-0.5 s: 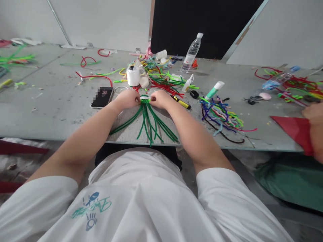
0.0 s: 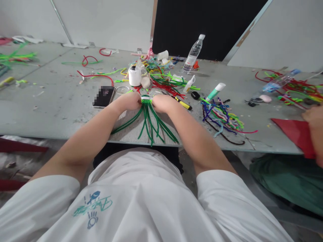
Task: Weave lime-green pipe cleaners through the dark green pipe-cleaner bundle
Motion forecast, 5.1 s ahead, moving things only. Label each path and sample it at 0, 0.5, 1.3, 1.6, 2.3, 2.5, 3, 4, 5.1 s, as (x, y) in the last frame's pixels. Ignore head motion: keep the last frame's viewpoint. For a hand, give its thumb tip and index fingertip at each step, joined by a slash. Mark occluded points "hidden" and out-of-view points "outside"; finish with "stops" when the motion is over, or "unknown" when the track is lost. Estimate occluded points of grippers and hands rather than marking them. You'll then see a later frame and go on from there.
left hand: (138, 107)/(139, 107) (120, 91)/(121, 91) (128, 98)/(128, 97) (130, 99)/(134, 98) (140, 109)/(137, 109) (139, 110)/(137, 109) (135, 113)/(133, 113) (137, 110)/(132, 109) (143, 115)/(133, 112)
right hand: (154, 108)/(151, 108) (153, 101)/(153, 104) (146, 105)/(145, 105) (142, 109)/(140, 107) (145, 109)/(141, 107) (145, 110)/(139, 106) (142, 109)/(139, 108) (142, 106)/(135, 102) (141, 109)/(142, 108)

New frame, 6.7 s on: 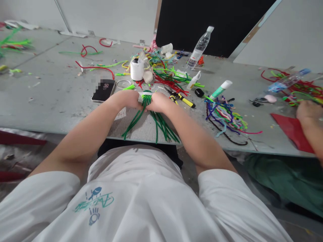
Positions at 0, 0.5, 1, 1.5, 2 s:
right hand: (145, 110)/(145, 105) (147, 113)/(146, 112) (148, 111)/(148, 111) (148, 112)/(146, 110) (149, 113)/(149, 111)

